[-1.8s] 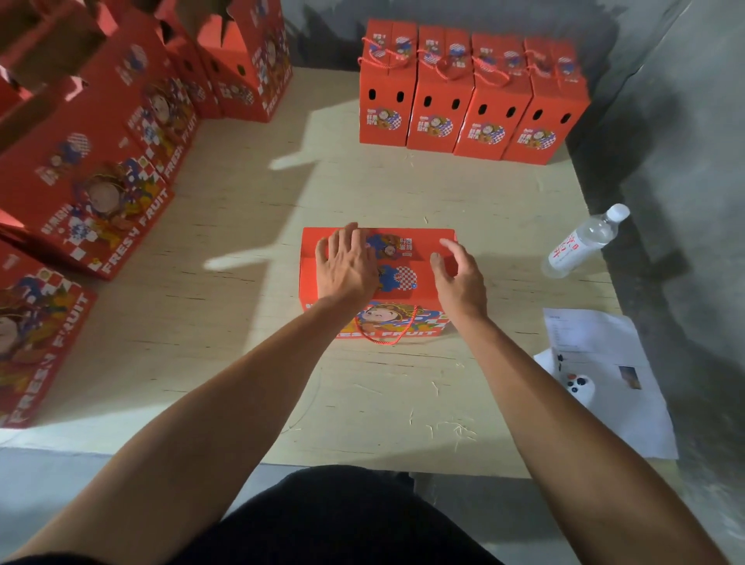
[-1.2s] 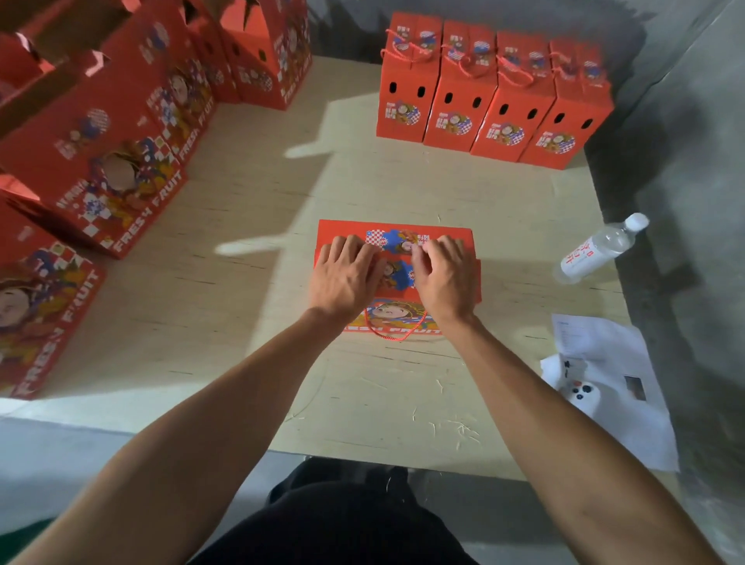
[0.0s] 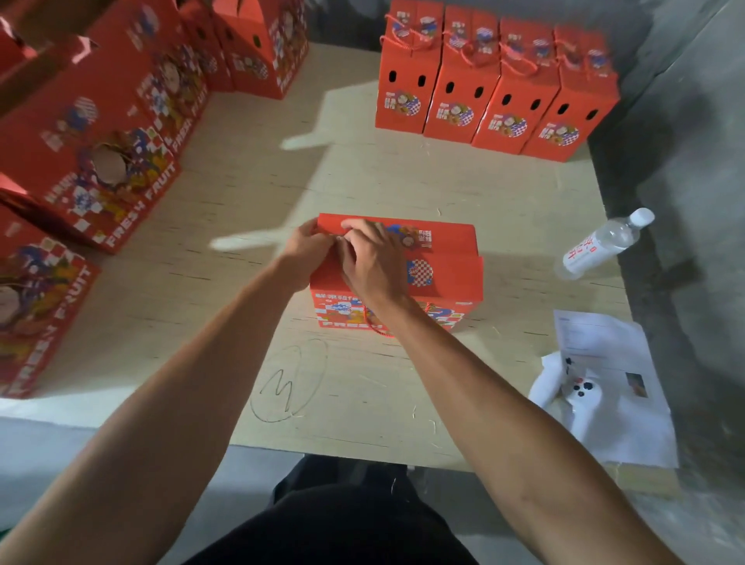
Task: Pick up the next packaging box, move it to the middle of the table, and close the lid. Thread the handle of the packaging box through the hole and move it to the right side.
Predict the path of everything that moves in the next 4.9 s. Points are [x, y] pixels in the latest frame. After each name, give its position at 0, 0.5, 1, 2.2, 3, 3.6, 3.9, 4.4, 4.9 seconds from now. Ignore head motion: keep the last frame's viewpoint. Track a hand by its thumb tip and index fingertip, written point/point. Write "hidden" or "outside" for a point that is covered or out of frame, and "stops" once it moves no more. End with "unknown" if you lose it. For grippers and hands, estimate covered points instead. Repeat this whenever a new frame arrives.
red fruit gift box: [398, 270] [396, 270] [398, 272] [393, 275] [400, 286] [408, 292] [406, 296] [405, 294] [374, 253]
left hand: [335, 239]/[342, 224] [331, 213]/[336, 220] [324, 210]/[336, 230] [362, 229]/[338, 260] [339, 239]/[318, 260] [370, 246]/[382, 250] [383, 203]/[385, 229] [355, 253]/[367, 247] [350, 218]/[351, 209]
right hand: [347, 238]/[351, 246] [339, 239]/[340, 242] [336, 245]/[333, 232] [460, 234]/[470, 255] [477, 258]/[474, 279] [454, 258]/[452, 305] [414, 225]/[401, 244] [380, 266]/[405, 281] [377, 125]/[373, 140]

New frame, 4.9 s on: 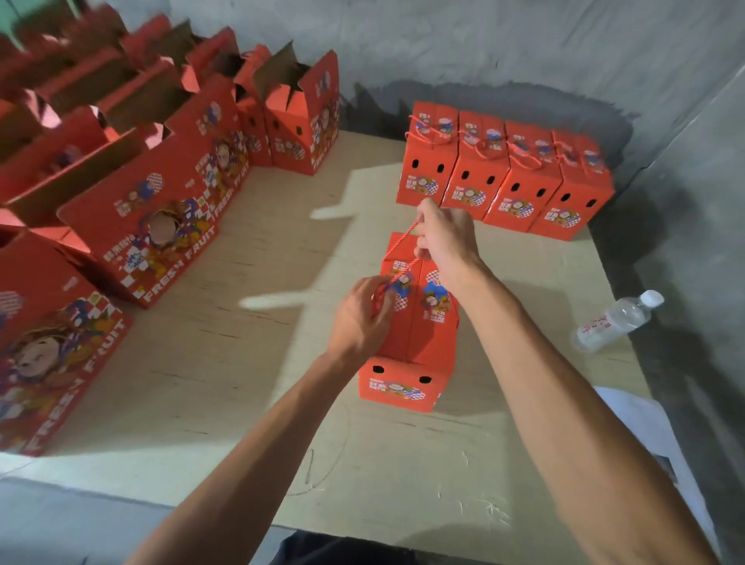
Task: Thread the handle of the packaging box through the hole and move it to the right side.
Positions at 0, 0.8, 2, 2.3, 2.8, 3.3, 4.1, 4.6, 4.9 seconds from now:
red fruit gift box: [411, 323] [367, 158] [380, 154] stops
left hand: [390, 291]/[390, 281] [345, 151]/[334, 125] [404, 84]/[413, 84] [439, 155]/[451, 157] [452, 363]/[456, 366] [454, 475]/[457, 476] [441, 550]/[442, 552] [431, 523]/[436, 532] [472, 435]/[477, 426]
right hand: [421, 214]/[418, 227] [363, 49]/[364, 70] [417, 69]/[414, 72] [460, 145]/[454, 147] [478, 361]/[471, 366] [463, 471]/[459, 473] outside [465, 539]/[465, 548] [586, 445]/[600, 436]

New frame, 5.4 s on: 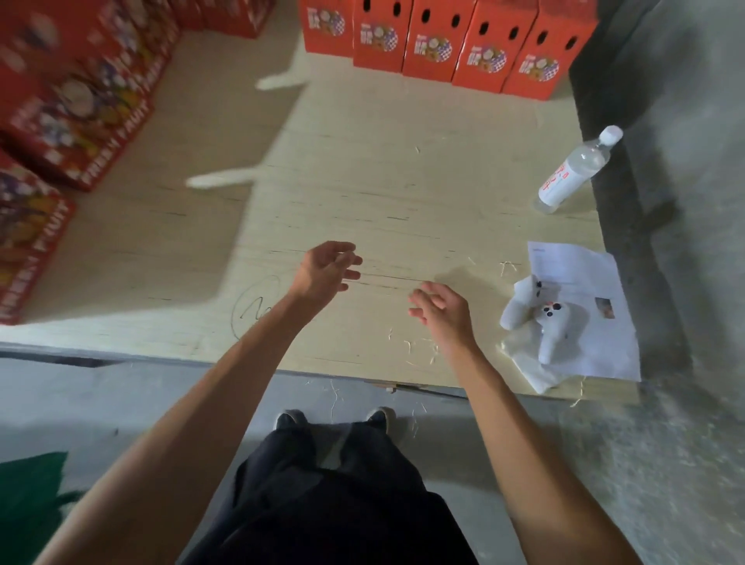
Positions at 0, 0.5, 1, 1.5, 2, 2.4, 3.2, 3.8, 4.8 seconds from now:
red fruit gift box: [239, 14] [239, 14] [239, 14] [239, 14] [239, 14] outside [246, 61] [287, 140] [387, 188]
left hand: [349, 258]/[354, 253] [77, 204]/[95, 199] [1, 80]/[21, 80] outside outside outside outside [164, 106]/[167, 89] [337, 143]/[305, 103]
right hand: [413, 294]/[418, 288] [184, 189]/[182, 193] [98, 84]/[93, 87] outside outside outside [250, 22]/[251, 33] [295, 118]/[294, 132] [440, 172]/[441, 194]

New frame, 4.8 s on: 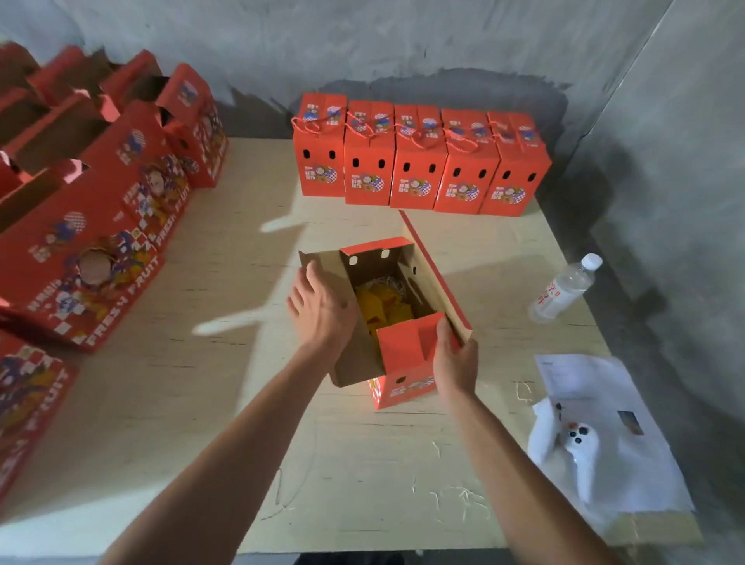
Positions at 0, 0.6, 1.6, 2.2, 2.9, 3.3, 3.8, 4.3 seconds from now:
left hand: [345, 301]/[313, 268] [355, 268]/[348, 244] [309, 280]/[306, 272] [335, 279]/[352, 266] [340, 291]/[338, 265] [379, 288]/[343, 266] [374, 288]/[343, 270] [373, 289]/[344, 273]
right hand: [446, 319]/[449, 335] [451, 296]/[453, 318] [473, 291]/[450, 281] [470, 283]/[459, 285] [450, 289]/[456, 268] [412, 298]/[447, 260] [420, 295]/[448, 265] [446, 240]/[451, 275]

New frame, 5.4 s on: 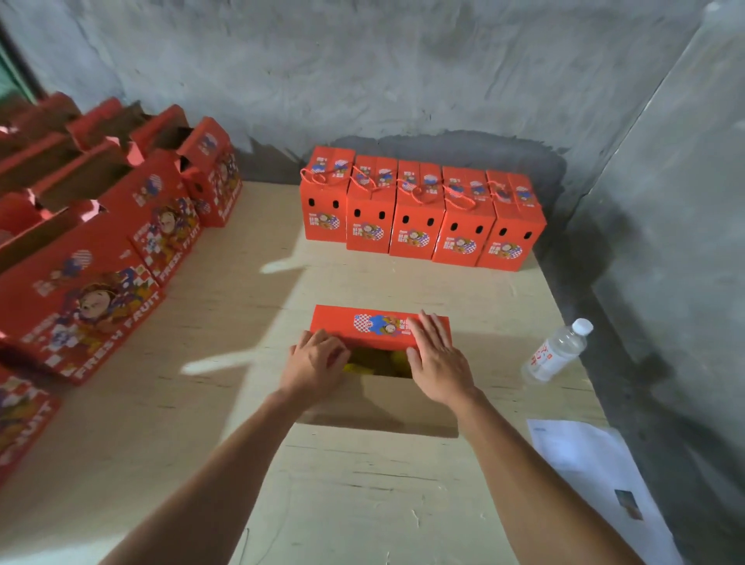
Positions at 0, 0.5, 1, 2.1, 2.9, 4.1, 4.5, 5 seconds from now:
red fruit gift box: [378, 363] [382, 360] [380, 361] [378, 361] [377, 363] [352, 364] [349, 364] [347, 361]
left hand: [347, 355]/[343, 357] [353, 362]/[328, 335] [338, 355]/[335, 349] [360, 332]/[356, 336] [377, 338]/[376, 311] [329, 350]/[334, 365] [294, 296]/[309, 303] [287, 271]/[308, 286]
right hand: [412, 346]/[413, 317] [416, 359]/[424, 329] [459, 383]/[432, 356] [418, 337]/[421, 342] [403, 344]/[404, 317] [380, 371]/[393, 390] [378, 309]/[370, 315] [298, 314]/[315, 322]

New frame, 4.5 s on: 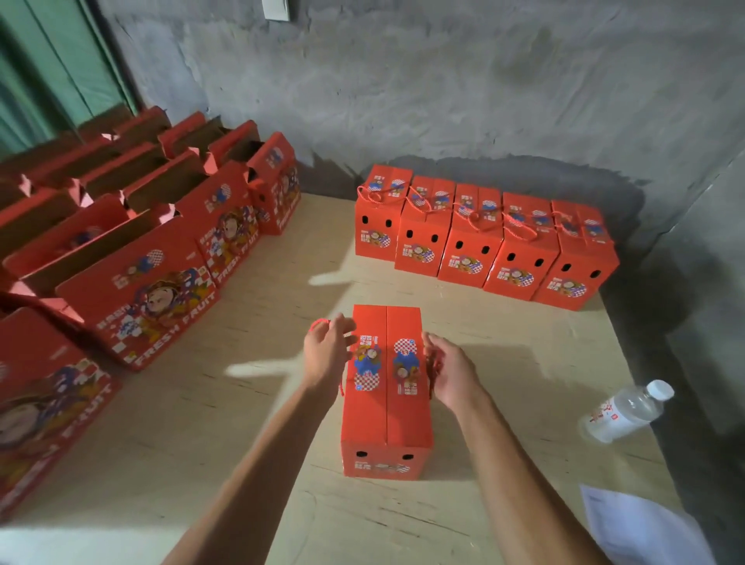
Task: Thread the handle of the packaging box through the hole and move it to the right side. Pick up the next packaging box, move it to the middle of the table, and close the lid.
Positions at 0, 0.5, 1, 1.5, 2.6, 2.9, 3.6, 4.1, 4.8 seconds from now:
red fruit gift box: [387, 391] [388, 392] [379, 392] [340, 358] [346, 206] [345, 212] [350, 204] stops
red fruit gift box: [44, 402] [44, 402] [44, 402] [44, 402] [44, 402] [44, 402] [44, 402] [44, 402] outside
left hand: [341, 318]/[355, 326] [337, 293]/[356, 309] [309, 277]/[340, 277] [292, 309]/[297, 305] [314, 188]/[317, 181] [324, 198]/[317, 209] [283, 203]/[289, 197] [90, 254]/[94, 243] outside
right hand: [424, 340]/[415, 344] [343, 337]/[358, 346] [345, 315]/[360, 328] [300, 245]/[299, 261] [324, 133]/[324, 139] [325, 188]/[339, 182] [287, 218]/[291, 197] [93, 273]/[103, 244] outside

